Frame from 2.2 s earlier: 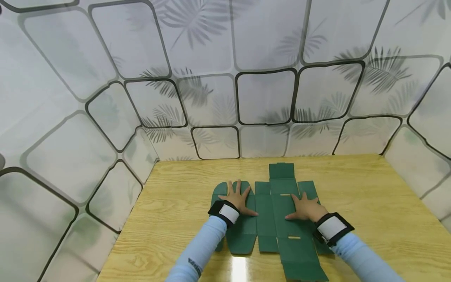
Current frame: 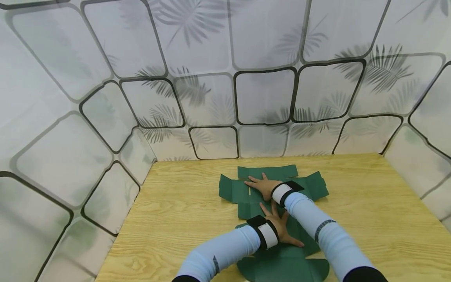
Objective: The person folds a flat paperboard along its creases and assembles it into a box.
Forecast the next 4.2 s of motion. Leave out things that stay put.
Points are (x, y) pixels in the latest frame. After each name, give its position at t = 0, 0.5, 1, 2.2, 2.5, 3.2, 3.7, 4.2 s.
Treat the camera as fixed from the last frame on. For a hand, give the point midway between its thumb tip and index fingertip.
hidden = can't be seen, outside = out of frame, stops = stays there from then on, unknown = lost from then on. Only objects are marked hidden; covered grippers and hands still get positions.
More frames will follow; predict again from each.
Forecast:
dark green paperboard box: (276, 215) (273, 212) (273, 210) (272, 205) stops
left hand: (296, 224) (297, 225) (300, 226) (290, 199) (255, 155) (251, 162) (244, 162) (257, 162)
right hand: (255, 188) (266, 169) (274, 166) stops

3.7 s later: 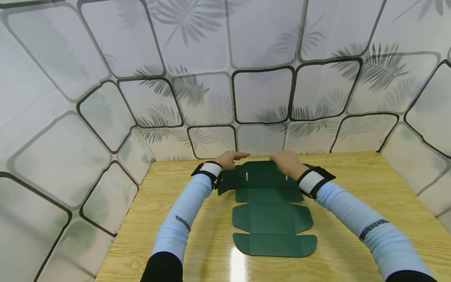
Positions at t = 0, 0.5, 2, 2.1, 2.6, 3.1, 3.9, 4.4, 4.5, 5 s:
left hand: (243, 161) (256, 161) (251, 200) (256, 199) (259, 195) (212, 153) (243, 169) (250, 171) stops

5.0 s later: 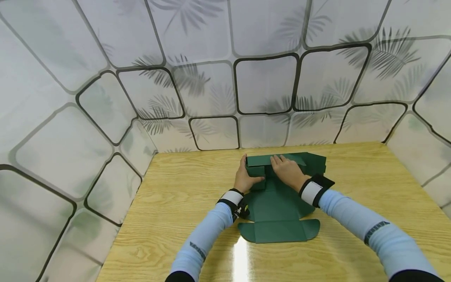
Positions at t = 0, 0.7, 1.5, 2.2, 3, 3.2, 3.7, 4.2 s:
left hand: (254, 164) (249, 168) (246, 169) (246, 165) stops
right hand: (273, 162) (272, 164) (271, 165) (268, 164) (284, 147) (278, 152) (268, 153) (270, 153)

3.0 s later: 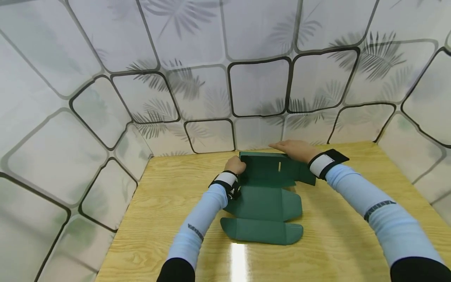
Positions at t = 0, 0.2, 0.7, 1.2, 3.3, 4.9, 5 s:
left hand: (240, 167) (240, 165) (242, 165) (241, 164) (238, 159) stops
right hand: (278, 148) (273, 153) (264, 154) (265, 155) (274, 183) (280, 151) (276, 153)

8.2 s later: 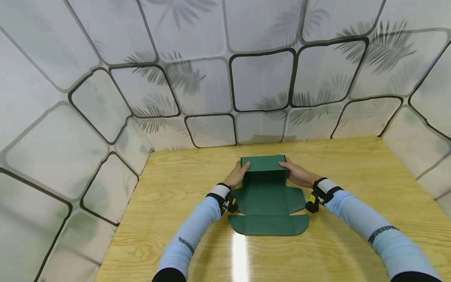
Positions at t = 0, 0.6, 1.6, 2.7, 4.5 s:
dark green paperboard box: (266, 193) (266, 193) (255, 190) (258, 173) (264, 169)
left hand: (245, 160) (242, 153) (247, 205) (242, 138) (216, 140)
right hand: (278, 158) (273, 153) (274, 159) (271, 210) (287, 151)

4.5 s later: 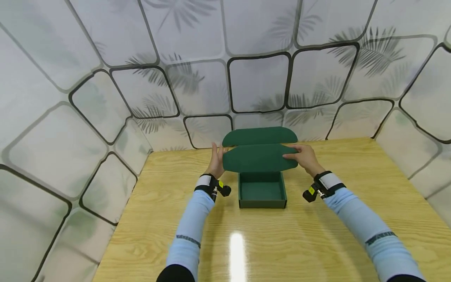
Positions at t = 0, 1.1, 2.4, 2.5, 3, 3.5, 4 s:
dark green paperboard box: (261, 168) (263, 172) (263, 193) stops
left hand: (214, 140) (240, 154) (234, 190) (236, 190) (245, 198) (232, 191) (242, 185)
right hand: (284, 151) (289, 152) (294, 186) (293, 182) (273, 201) (293, 198) (282, 183)

